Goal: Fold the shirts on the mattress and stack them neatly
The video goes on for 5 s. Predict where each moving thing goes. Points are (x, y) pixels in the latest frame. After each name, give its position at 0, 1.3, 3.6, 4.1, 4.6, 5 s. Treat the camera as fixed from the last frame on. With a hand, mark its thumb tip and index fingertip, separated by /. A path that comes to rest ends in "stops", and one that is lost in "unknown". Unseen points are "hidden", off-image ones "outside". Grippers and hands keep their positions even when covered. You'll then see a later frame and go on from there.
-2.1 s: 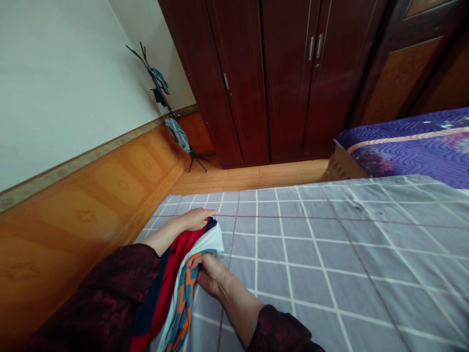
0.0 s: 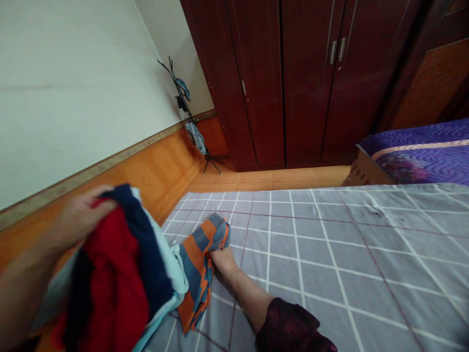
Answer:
orange and blue striped T-shirt: (201, 264) (214, 246) (188, 214) (181, 229) (172, 248) (175, 233)
red and navy shirt: (117, 274) (182, 289) hidden hidden (191, 292) (188, 292)
pale mint shirt: (167, 264) (135, 278) stops
left hand: (139, 200)/(139, 196) (207, 234)/(218, 224) unknown
right hand: (207, 246)/(206, 240) (210, 249)/(203, 246) (215, 246)/(217, 229) (219, 247)/(219, 228) (213, 248)/(211, 238) (210, 253)/(206, 237)

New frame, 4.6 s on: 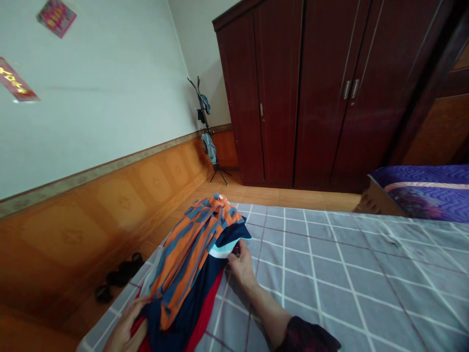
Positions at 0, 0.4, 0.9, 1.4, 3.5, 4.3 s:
orange and blue striped T-shirt: (192, 249) (195, 235) (195, 235) (189, 236) (298, 276) (320, 323)
red and navy shirt: (202, 298) (198, 298) (192, 308) (197, 299) (179, 305) (179, 305)
left hand: (154, 312)/(159, 296) (198, 276)/(198, 251) (200, 272)/(202, 273) (205, 231)/(206, 231) (243, 281)/(250, 270) (287, 250)/(286, 239)
right hand: (230, 256)/(229, 245) (228, 260)/(224, 243) (226, 261)/(222, 248) (226, 254)/(224, 245) (342, 227)/(331, 228) (330, 278)/(332, 281)

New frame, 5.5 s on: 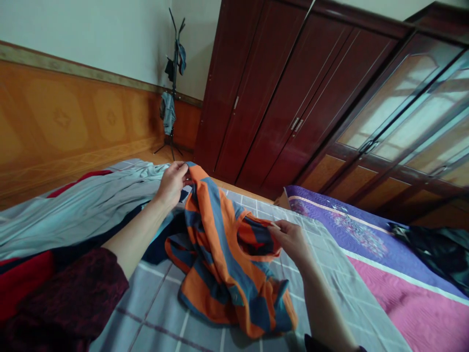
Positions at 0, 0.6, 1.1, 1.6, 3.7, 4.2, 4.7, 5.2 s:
orange and blue striped T-shirt: (227, 262) (235, 275) (242, 266) (242, 271) (253, 281) (256, 273) (255, 271) (245, 231)
left hand: (188, 165)/(185, 166) (235, 227)/(239, 227) (242, 234)/(236, 236) (245, 232)/(243, 236) (257, 223)/(247, 226) (262, 256)/(246, 225) (255, 249)/(249, 251) (232, 158)/(226, 163)
right hand: (269, 223)/(272, 229) (257, 236)/(253, 232) (305, 217)/(301, 214) unknown

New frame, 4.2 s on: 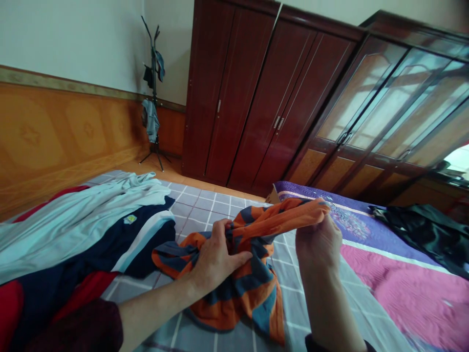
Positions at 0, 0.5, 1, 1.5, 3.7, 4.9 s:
orange and blue striped T-shirt: (242, 269) (241, 268) (221, 232) (210, 222) (270, 211) (224, 265)
left hand: (248, 252)/(231, 225) (242, 246)/(236, 250) (205, 161)/(201, 166) (257, 104)/(255, 109) (208, 101)/(208, 110) outside
right hand: (315, 204)/(316, 207) (313, 207)/(314, 217) (313, 203)/(307, 205) (266, 210)/(246, 217) (355, 129)/(356, 133) outside/(290, 349)

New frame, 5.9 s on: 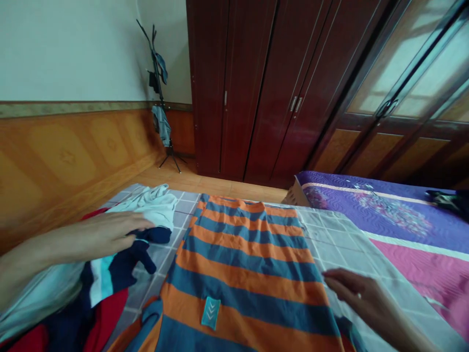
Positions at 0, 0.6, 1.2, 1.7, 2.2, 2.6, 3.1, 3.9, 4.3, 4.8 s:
orange and blue striped T-shirt: (242, 279) (240, 265) (241, 268) (237, 266) (239, 271) (238, 271) (235, 263) (236, 266) (239, 267) (237, 263)
red and navy shirt: (99, 293) (179, 244) stops
left hand: (137, 235)/(155, 229) (216, 203)/(219, 197) (213, 198)/(214, 199) (201, 190)/(202, 190) unknown
right hand: (326, 282)/(318, 282) (298, 221)/(297, 221) (290, 213)/(293, 218) (289, 212)/(290, 212) (283, 214)/(288, 217) (285, 215)/(288, 214) (296, 211)/(301, 210) (294, 210)/(300, 210) (289, 208)/(296, 210) (269, 207)/(271, 207)

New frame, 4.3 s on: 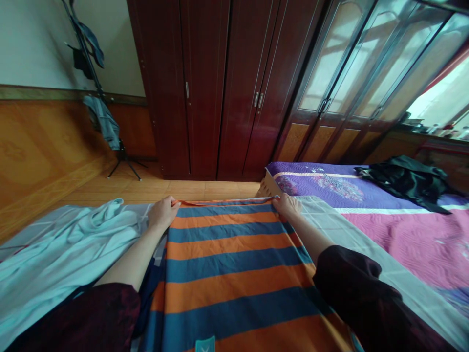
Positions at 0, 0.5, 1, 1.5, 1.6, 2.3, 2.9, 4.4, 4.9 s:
orange and blue striped T-shirt: (234, 279) (232, 276) (227, 278) (233, 307) (233, 307) (233, 319) (220, 317) (226, 314) (227, 314)
red and navy shirt: (150, 284) (150, 284) (150, 284) (150, 284) outside hidden hidden hidden hidden
left hand: (179, 202)/(176, 206) (179, 201)/(176, 206) (178, 201)/(175, 207) (173, 229)/(171, 214) (149, 271)/(151, 251) outside outside unknown
right hand: (274, 200)/(280, 200) (257, 203)/(257, 203) (226, 205)/(230, 193) (199, 234)/(205, 217) (199, 234)/(205, 217) (199, 234)/(205, 218) (199, 235)/(204, 218) outside outside

